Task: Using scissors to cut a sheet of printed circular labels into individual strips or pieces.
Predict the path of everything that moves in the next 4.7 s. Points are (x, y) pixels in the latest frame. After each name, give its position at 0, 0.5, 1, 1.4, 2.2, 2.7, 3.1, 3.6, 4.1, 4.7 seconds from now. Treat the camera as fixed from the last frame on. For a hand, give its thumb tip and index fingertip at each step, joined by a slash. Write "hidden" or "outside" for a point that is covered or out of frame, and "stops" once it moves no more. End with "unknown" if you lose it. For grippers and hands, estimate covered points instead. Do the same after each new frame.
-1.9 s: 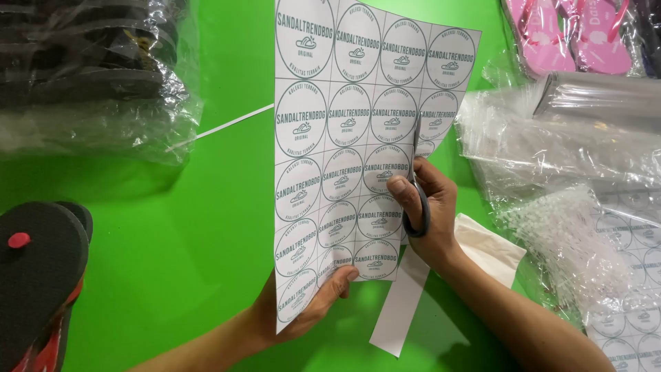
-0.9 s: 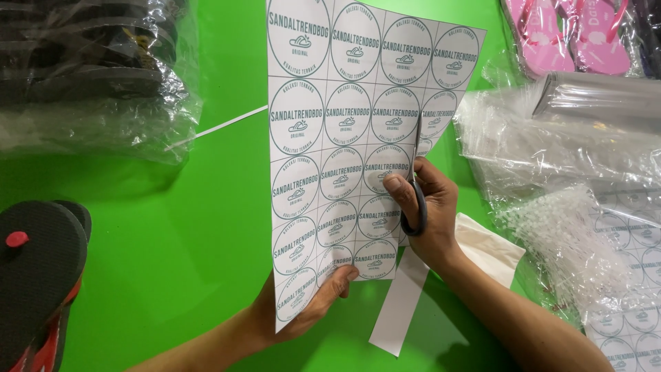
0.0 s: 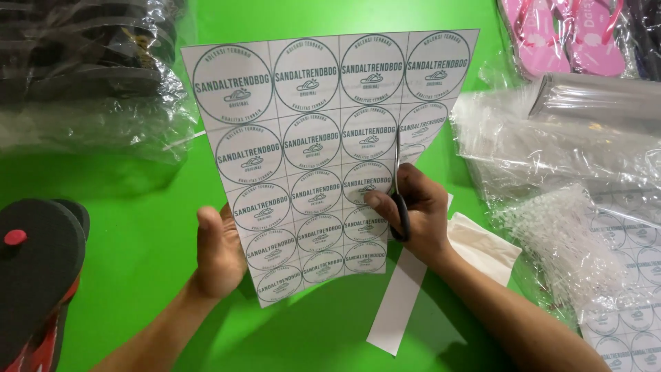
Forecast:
sheet of printed circular labels: (318, 165) (320, 179) (324, 185) (325, 184) (324, 184) (325, 185) (328, 190) (327, 190) (327, 190) (332, 197)
left hand: (315, 219)/(299, 219) (285, 191)/(276, 231) (287, 200)/(274, 237) (286, 202)/(273, 238) (288, 202)/(277, 237) (289, 201)/(278, 237) (291, 206)/(280, 241) (293, 204)/(282, 240) (293, 205)/(283, 240) (299, 208)/(284, 245)
right hand: (366, 196)/(382, 194) (372, 187)/(375, 184) (372, 181)/(370, 178) (369, 181)/(368, 179) (369, 184)/(371, 184) (368, 184)/(370, 181) (369, 181)/(371, 180) (369, 179)/(373, 178) (373, 182)/(377, 183) (376, 176)/(378, 175)

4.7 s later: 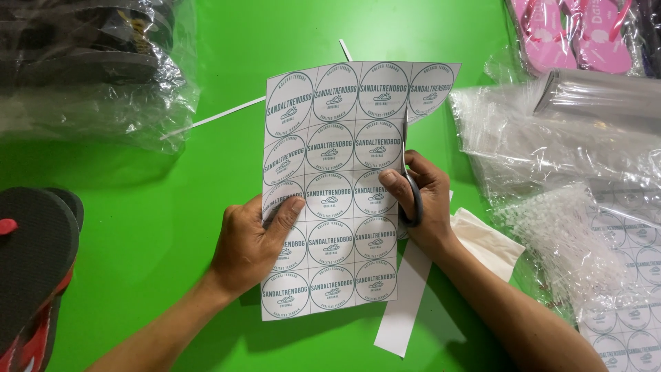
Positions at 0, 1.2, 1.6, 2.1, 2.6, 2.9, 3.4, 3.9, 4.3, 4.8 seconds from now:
sheet of printed circular labels: (335, 190) (336, 192) (335, 192) (337, 195) (339, 196) (340, 196) (339, 196) (339, 197) (345, 204) (345, 204)
black-handled scissors: (406, 173) (407, 172) (406, 172) (410, 169) (415, 166) (414, 166) (413, 166) (412, 166) (422, 162) (422, 162)
left hand: (301, 201)/(285, 239) (301, 202)/(285, 238) (301, 201)/(286, 239) (304, 203)/(285, 241) (308, 206)/(283, 242) (308, 205)/(286, 244) (312, 201)/(288, 242) (307, 203)/(285, 243) (316, 205)/(290, 246) (318, 208)/(289, 247)
right hand: (381, 170)/(382, 169) (381, 169)/(383, 168) (379, 169)/(383, 166) (385, 167)/(387, 166) (393, 164)/(396, 167) (392, 164)/(395, 166) (389, 164)/(394, 165) (389, 166)/(392, 168) (406, 158)/(404, 161) (404, 159)/(403, 164)

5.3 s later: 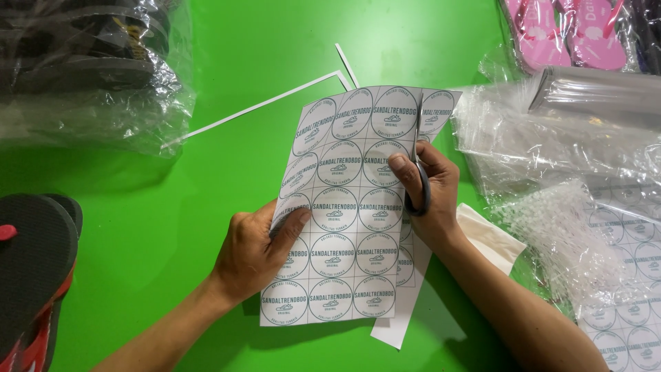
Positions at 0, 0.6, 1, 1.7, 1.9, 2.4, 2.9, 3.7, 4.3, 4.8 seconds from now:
sheet of printed circular labels: (339, 205) (339, 205) (341, 209) (341, 210) (340, 210) (340, 210) (340, 210) (303, 135) (206, 109) (235, 122)
black-handled scissors: (416, 160) (415, 161) (423, 158) (423, 157) (423, 157) (422, 157) (421, 156) (394, 179) (336, 245) (334, 256)
left hand: (312, 209)/(285, 248) (312, 208)/(287, 247) (315, 213)/(288, 253) (316, 214)/(289, 254) (315, 214)/(290, 254) (315, 214)/(288, 254) (314, 213)/(285, 254) (284, 192)/(284, 202) (211, 166)/(208, 139) (223, 181)/(233, 183)
right hand: (396, 158)/(397, 164) (391, 157)/(396, 164) (401, 152)/(402, 160) (403, 151)/(404, 160) (404, 149)/(404, 159) (403, 151)/(403, 159) (398, 153)/(399, 160) (355, 181)/(369, 175) (313, 272)/(315, 247) (311, 278)/(319, 268)

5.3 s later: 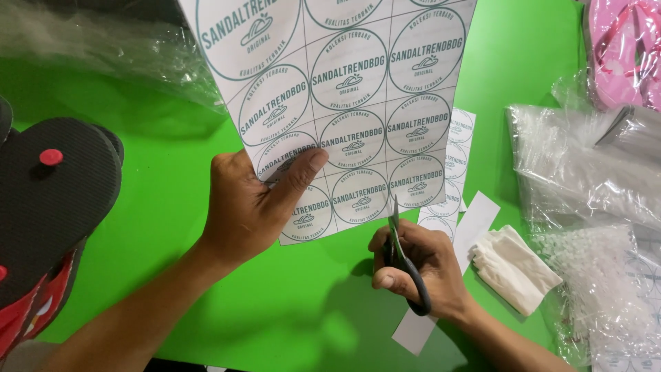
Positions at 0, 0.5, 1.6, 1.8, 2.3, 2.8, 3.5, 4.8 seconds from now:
sheet of printed circular labels: (347, 98) (344, 100) (343, 99) (343, 99) (342, 99) (341, 98) (355, 106) (363, 112)
left hand: (321, 161)/(305, 188) (318, 161)/(318, 168) (321, 163)/(316, 177) (321, 163)/(320, 168) (322, 163)/(314, 181) (321, 162)/(321, 164) (330, 172)/(315, 202) (338, 179)/(329, 195)
right hand: (377, 275)/(377, 261) (381, 277)/(380, 266) (380, 272)/(381, 261) (380, 269)/(382, 264) (376, 268)/(386, 271) (374, 266)/(386, 273) (383, 266)/(383, 261) (382, 262)/(385, 261)

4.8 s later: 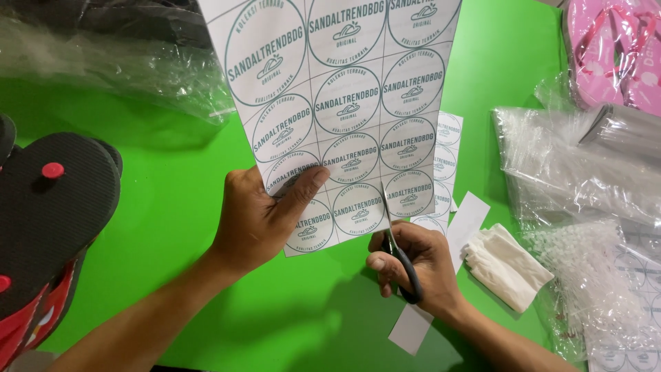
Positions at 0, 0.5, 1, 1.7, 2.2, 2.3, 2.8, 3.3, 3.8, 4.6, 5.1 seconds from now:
sheet of printed circular labels: (347, 114) (347, 114) (350, 117) (353, 118) (358, 122) (361, 124) (359, 123) (361, 123) (366, 128) (365, 128) (374, 135)
black-handled scissors: (393, 243) (393, 243) (394, 241) (394, 241) (396, 241) (398, 241) (399, 242) (398, 241) (402, 239) (401, 237) (406, 237)
left hand: (324, 179)/(316, 194) (325, 177)/(312, 202) (326, 179)/(327, 171) (329, 182)/(330, 161) (332, 187)/(326, 188) (334, 190)/(316, 207) (336, 189)/(337, 173) (336, 190)/(332, 191) (341, 196)/(335, 196) (341, 194)/(340, 178) (349, 203)/(344, 199)
right hand: (369, 259)/(374, 259) (368, 259)/(375, 261) (367, 256)/(375, 257) (368, 256)/(381, 261) (370, 255)/(384, 259) (371, 253)/(398, 261) (373, 253)/(402, 264) (369, 254)/(395, 263) (375, 249)/(407, 260) (372, 250)/(399, 263) (379, 248)/(387, 250)

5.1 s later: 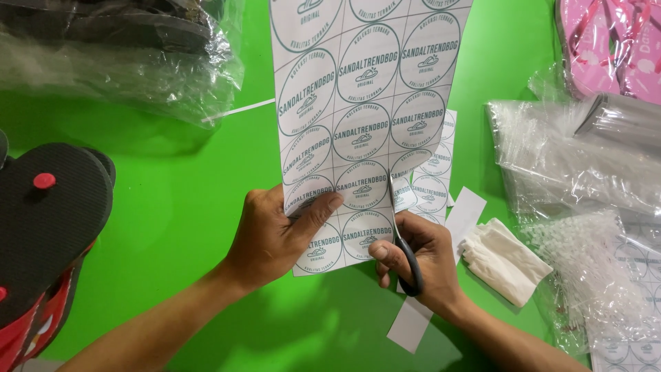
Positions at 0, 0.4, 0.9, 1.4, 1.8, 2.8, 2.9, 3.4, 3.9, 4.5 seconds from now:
sheet of printed circular labels: (360, 134) (360, 134) (359, 134) (363, 136) (366, 139) (366, 140) (369, 140) (371, 145) (370, 144) (361, 145)
left hand: (338, 203)/(334, 199) (337, 203)/(337, 190) (336, 203)/(337, 190) (339, 205)/(339, 193) (342, 209)/(345, 192) (339, 203)/(334, 215) (342, 199)/(329, 231) (351, 202)/(332, 239) (349, 203)/(331, 237) (340, 191)/(327, 221)
right hand: (371, 247)/(380, 248) (370, 249)/(388, 255) (369, 247)/(379, 250) (371, 244)/(381, 248) (374, 243)/(382, 244) (372, 243)/(381, 243) (371, 238)/(377, 234) (372, 237)/(375, 231) (371, 237)/(377, 235) (371, 242)/(378, 236)

